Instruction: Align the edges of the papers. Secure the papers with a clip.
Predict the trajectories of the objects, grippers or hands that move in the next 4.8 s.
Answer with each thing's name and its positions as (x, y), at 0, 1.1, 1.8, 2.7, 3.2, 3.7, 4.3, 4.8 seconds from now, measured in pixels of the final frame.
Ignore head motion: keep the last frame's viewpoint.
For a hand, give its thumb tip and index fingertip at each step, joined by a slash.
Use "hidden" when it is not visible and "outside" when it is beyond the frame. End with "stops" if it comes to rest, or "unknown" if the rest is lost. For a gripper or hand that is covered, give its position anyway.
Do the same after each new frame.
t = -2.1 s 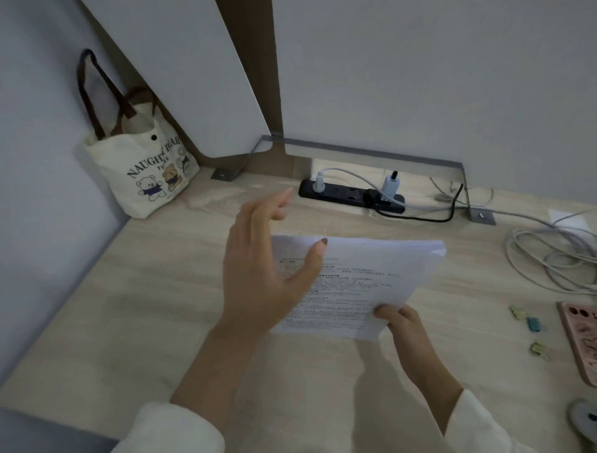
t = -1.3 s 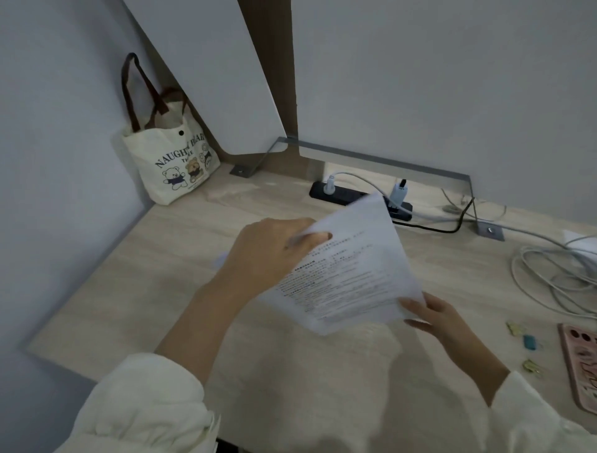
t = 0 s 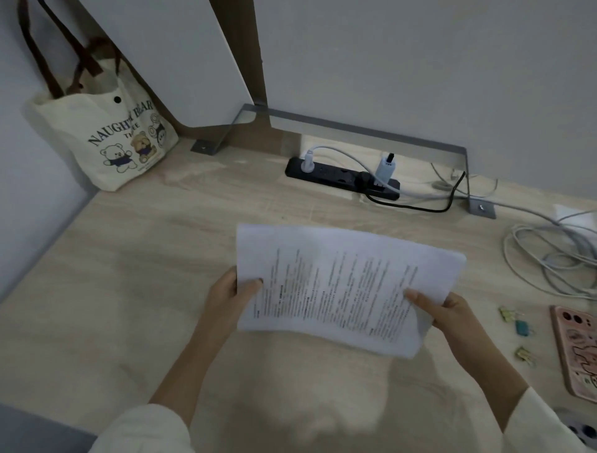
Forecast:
stack of printed papers: (338, 290) (302, 287) (336, 284) (384, 351) (375, 347) (338, 332) stops
yellow binder clip: (506, 315) (506, 315) (506, 315) (506, 315) (492, 311) (418, 283) (412, 278) (402, 265)
left hand: (260, 280)/(265, 269) (250, 271)/(246, 243) (277, 299)/(271, 273) (343, 300)/(346, 304) (334, 298)/(335, 307) (294, 290)/(299, 299) (292, 290)/(290, 305) (295, 278)/(293, 288)
right hand: (405, 293)/(398, 287) (375, 316)/(362, 298) (382, 309)/(373, 310) (460, 357)/(459, 345) (482, 319)/(496, 302) (416, 296)/(422, 277) (420, 277)/(431, 286) (412, 260)/(405, 267)

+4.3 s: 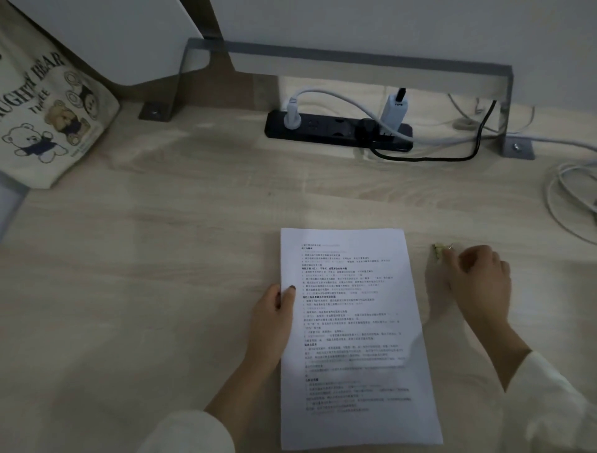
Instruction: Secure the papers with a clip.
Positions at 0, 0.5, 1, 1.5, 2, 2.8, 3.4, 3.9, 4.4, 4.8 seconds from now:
stack of printed papers: (353, 329) (352, 332) (347, 331) (347, 331) (347, 331) (347, 305) (339, 295) (344, 303) (353, 321) (353, 321)
yellow binder clip: (437, 250) (427, 239) (301, 275) (297, 275) (311, 254) (302, 223) (297, 225) stops
left hand: (293, 287)/(292, 308) (294, 273)/(294, 284) (294, 271)/(299, 274) (292, 272)/(298, 273) (287, 259)/(273, 248) (293, 239)/(296, 235) (290, 234)/(287, 228) (294, 226)/(291, 228) (344, 256)/(336, 224) (358, 278)/(348, 244)
right hand: (448, 250)/(462, 258) (441, 232)/(432, 241) (307, 263)/(312, 279) (297, 261)/(294, 270) (312, 244)/(318, 253) (294, 216)/(303, 216) (292, 216)/(297, 217) (347, 199)/(340, 201) (471, 270)/(481, 266) (454, 269)/(456, 276)

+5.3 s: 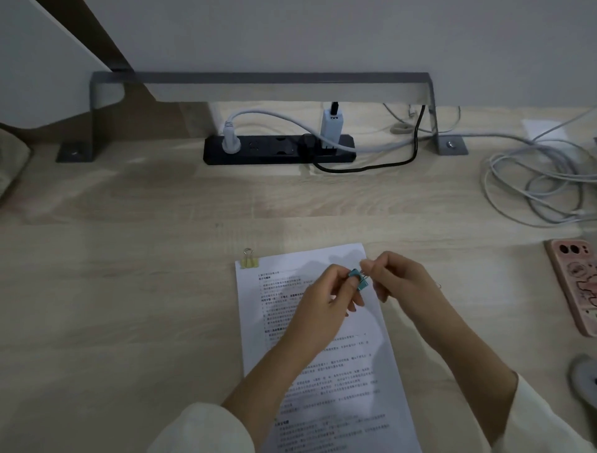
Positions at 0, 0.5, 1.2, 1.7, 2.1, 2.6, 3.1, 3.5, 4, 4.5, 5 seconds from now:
stack of printed papers: (322, 353) (318, 340) (316, 334) (311, 335) (309, 332) (307, 330) (309, 342) (325, 351) (328, 361) stops
teal binder clip: (357, 279) (343, 245) (308, 254) (304, 259) (307, 262) (307, 265) (110, 171) stops
yellow binder clip: (416, 283) (416, 283) (416, 283) (416, 283) (416, 283) (416, 283) (416, 283) (430, 286) (369, 270) (357, 273) (367, 273)
left hand: (356, 275)/(363, 283) (319, 245)/(308, 236) (294, 254)/(293, 252) (284, 256)/(287, 252) (285, 253)/(283, 249) (280, 248)/(280, 240) (316, 243)/(301, 252) (350, 266)/(331, 267) (350, 271)/(358, 269) (362, 268)/(358, 265) (361, 267)/(358, 269)
right hand: (361, 260)/(372, 281) (337, 225)/(359, 249) (295, 234)/(317, 244) (283, 234)/(304, 244) (281, 238)/(303, 244) (277, 237)/(300, 245) (365, 205)/(363, 221) (427, 281)/(437, 286) (372, 255)/(375, 264) (355, 257)/(352, 261) (364, 253)/(369, 261)

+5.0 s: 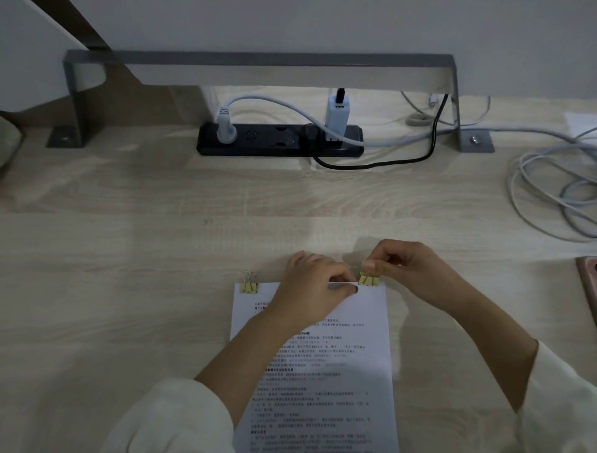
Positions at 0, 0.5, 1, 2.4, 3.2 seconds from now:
stack of printed papers: (312, 381) (310, 381) (300, 381) (13, 263) (43, 263)
yellow binder clip: (368, 279) (370, 286) (158, 160) stops
left hand: (357, 279)/(355, 280) (355, 281)/(353, 280) (334, 265)/(333, 270) (27, 306)/(4, 285) (45, 305)/(12, 281)
right hand: (362, 264)/(366, 274) (358, 269)/(363, 282) (360, 265)/(361, 282) (64, 297)/(81, 240) (77, 305)/(106, 245)

